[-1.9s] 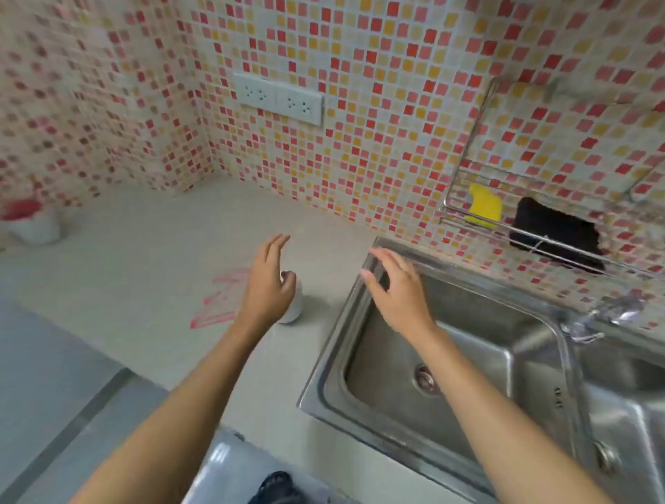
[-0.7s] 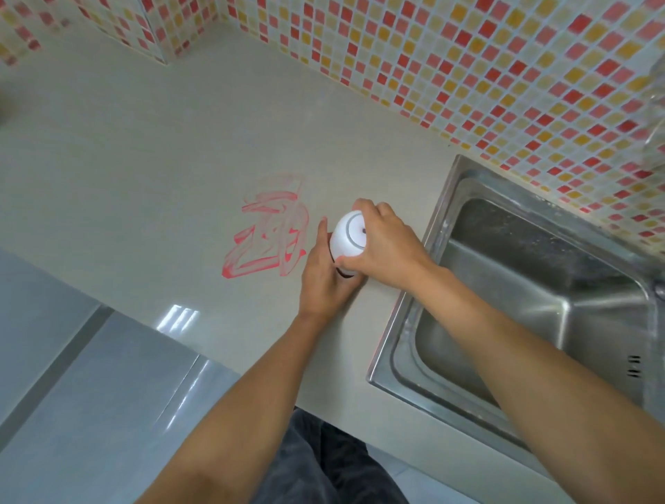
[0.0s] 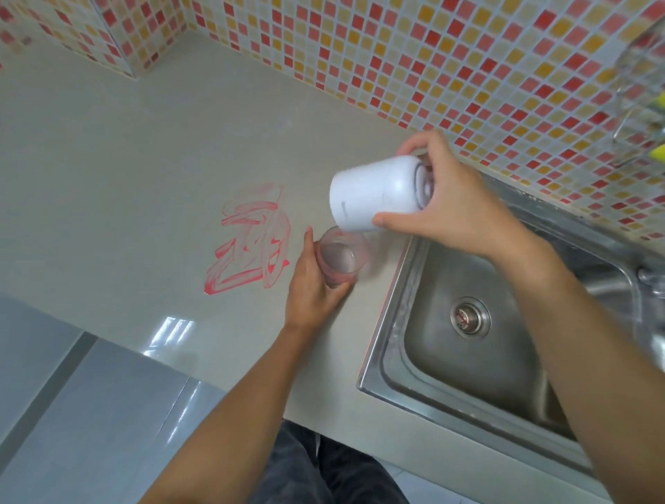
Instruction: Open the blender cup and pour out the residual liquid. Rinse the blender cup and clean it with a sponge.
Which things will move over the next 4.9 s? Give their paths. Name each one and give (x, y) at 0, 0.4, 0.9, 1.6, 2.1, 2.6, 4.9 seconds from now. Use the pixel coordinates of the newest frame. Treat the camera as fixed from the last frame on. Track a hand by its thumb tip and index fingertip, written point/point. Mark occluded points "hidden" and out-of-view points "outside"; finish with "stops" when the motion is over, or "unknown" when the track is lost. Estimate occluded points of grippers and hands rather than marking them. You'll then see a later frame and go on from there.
white blender top with stirring rod: (379, 193) (398, 224) (388, 226) (370, 225) stops
clear plastic blender cup: (341, 256) (342, 255) (341, 255) (482, 337) (483, 334) (486, 326) outside
left hand: (362, 270)/(307, 226) (362, 272)/(328, 234) (363, 271)/(327, 238) (469, 360)/(478, 310) (454, 336)/(487, 313) (452, 324)/(499, 311) outside
right hand: (378, 220)/(402, 156) (389, 243)/(402, 227) (364, 256)/(399, 217) (509, 391)/(522, 377) (512, 393)/(531, 378) (508, 394)/(526, 375) outside

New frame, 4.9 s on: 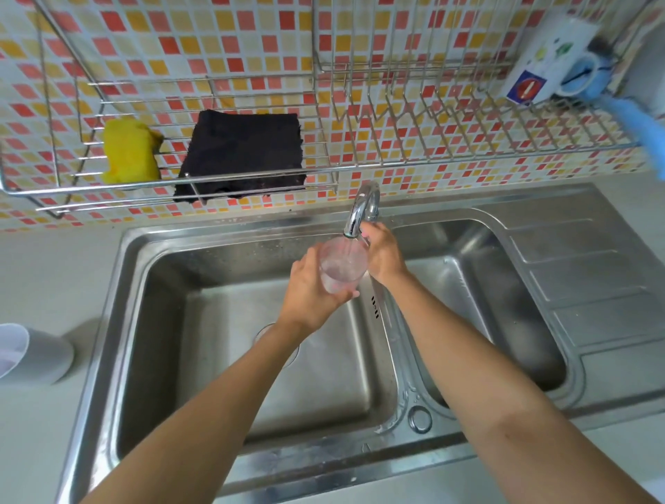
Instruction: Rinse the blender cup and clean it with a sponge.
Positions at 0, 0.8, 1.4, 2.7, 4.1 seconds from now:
clear plastic blender cup: (342, 264) (344, 259) (339, 257) (288, 323) (129, 301)
left hand: (358, 292)/(332, 248) (362, 279)/(332, 238) (362, 279)/(328, 236) (267, 355)/(283, 310) (144, 334)/(100, 273)
right hand: (362, 239)/(350, 239) (386, 316)/(389, 296) (387, 325)/(388, 297) (381, 321)/(389, 299) (80, 135)/(68, 100)

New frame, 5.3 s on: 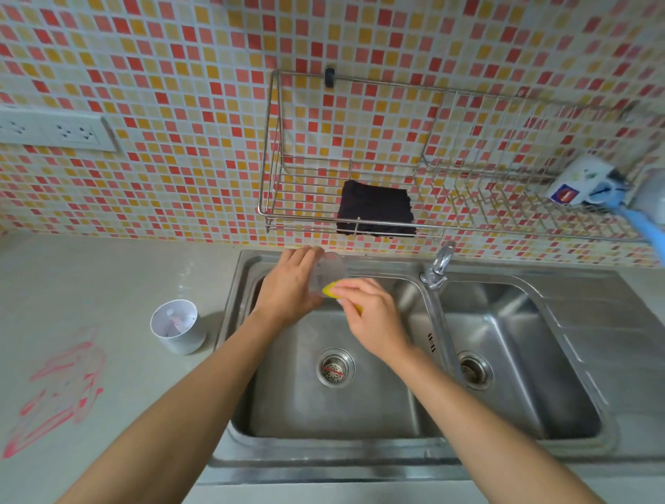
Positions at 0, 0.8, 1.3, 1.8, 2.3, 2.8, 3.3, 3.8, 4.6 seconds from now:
clear plastic blender cup: (326, 273) (342, 284) (343, 279) (334, 272) (335, 273) (339, 281) (342, 278) (340, 281) (341, 292)
yellow sponge: (335, 291) (351, 285) (356, 285) (345, 291) (342, 290) (341, 301) (353, 283) (347, 281) (348, 291)
left hand: (332, 296)/(322, 252) (337, 304)/(340, 262) (341, 304)/(343, 257) (348, 297)/(336, 250) (343, 300)/(345, 251) (344, 307)/(351, 261) (349, 310)/(349, 254) (343, 306)/(347, 257) (339, 319)/(350, 267)
right hand: (345, 297)/(330, 288) (372, 296)/(355, 291) (372, 297)/(359, 294) (362, 291)/(348, 283) (360, 295)/(343, 290) (356, 304)/(340, 298) (372, 296)/(359, 292) (360, 298)/(347, 292) (360, 302)/(347, 298)

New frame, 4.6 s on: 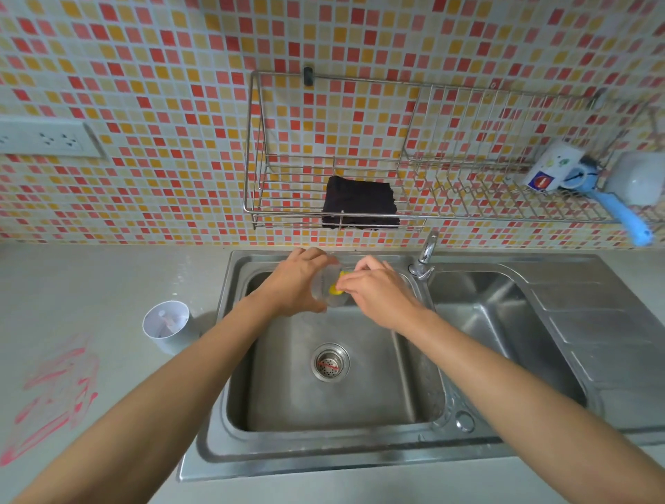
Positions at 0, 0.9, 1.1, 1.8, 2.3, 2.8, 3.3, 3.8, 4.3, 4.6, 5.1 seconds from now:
clear plastic blender cup: (328, 285) (325, 271) (332, 278) (325, 279) (328, 259) (325, 275) (326, 286) (328, 283) (328, 271) (334, 280) (331, 279)
yellow sponge: (337, 285) (333, 283) (339, 275) (339, 290) (343, 265) (336, 278) (336, 298) (345, 286) (349, 294) (348, 274) (344, 283)
left hand: (327, 311)/(337, 260) (340, 299)/(326, 251) (338, 303)/(336, 257) (332, 305)/(337, 256) (340, 290)/(320, 239) (329, 298)/(332, 250) (325, 310)/(332, 261) (328, 306)/(333, 258) (337, 300)/(330, 249) (336, 306)/(344, 255) (331, 304)/(342, 252)
right hand: (347, 293)/(335, 290) (346, 293)/(331, 285) (357, 294)/(341, 285) (354, 303)/(338, 297) (355, 278)/(341, 273) (346, 292)/(330, 289) (343, 294)/(327, 293) (357, 305)/(342, 292) (349, 293)/(336, 283) (362, 290)/(343, 283) (357, 298)/(344, 288)

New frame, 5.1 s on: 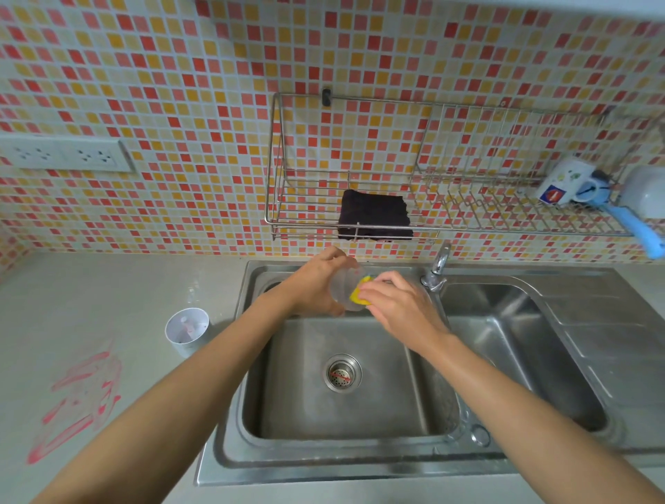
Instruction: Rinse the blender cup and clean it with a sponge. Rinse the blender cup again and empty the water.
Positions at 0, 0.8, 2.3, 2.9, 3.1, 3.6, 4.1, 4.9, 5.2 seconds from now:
clear plastic blender cup: (347, 288) (348, 288) (336, 274) (322, 277) (315, 282) (298, 290) (280, 289) (394, 299) (424, 293)
yellow sponge: (359, 292) (362, 282) (351, 277) (333, 282) (329, 290) (337, 296) (312, 202) (317, 213) (317, 213)
left hand: (347, 312)/(357, 262) (351, 313)/(357, 263) (354, 305)/(334, 254) (332, 304)/(328, 255) (323, 310)/(323, 258) (305, 317)/(301, 264) (291, 314)/(283, 259) (408, 321)/(389, 281) (438, 313)/(417, 280)
right hand: (372, 306)/(359, 297) (373, 294)/(359, 290) (361, 292)/(349, 281) (345, 296)/(330, 287) (339, 303)/(326, 293) (340, 293)/(326, 284) (311, 186)/(312, 184) (466, 297)/(466, 281) (444, 298)/(433, 274)

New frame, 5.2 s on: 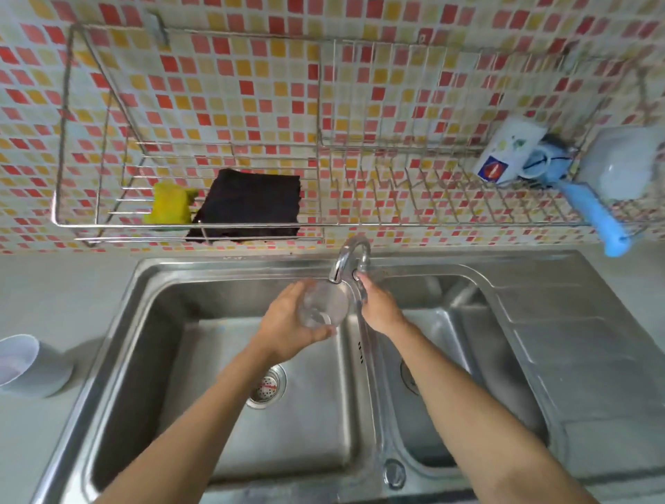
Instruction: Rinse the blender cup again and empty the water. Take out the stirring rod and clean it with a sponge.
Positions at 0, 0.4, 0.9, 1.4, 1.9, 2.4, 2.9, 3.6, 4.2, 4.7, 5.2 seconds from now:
clear plastic blender cup: (323, 304) (329, 309) (330, 308) (320, 322) (321, 326) (316, 329) (306, 348) (238, 357) (189, 385) outside outside
left hand: (338, 333)/(319, 287) (345, 331)/(324, 291) (347, 329)/(321, 297) (336, 344)/(315, 304) (337, 348)/(314, 314) (333, 353)/(311, 316) (319, 369)/(297, 328) (244, 393)/(273, 351) (209, 405)/(172, 367) outside outside
right hand: (368, 301)/(358, 270) (363, 298)/(343, 282) (360, 303)/(340, 286) (362, 301)/(342, 288) (358, 299)/(342, 287) (366, 277)/(366, 279) (367, 382)/(371, 353) (371, 398)/(370, 357) (338, 389)/(351, 363) (40, 417)/(79, 361) outside/(17, 342)

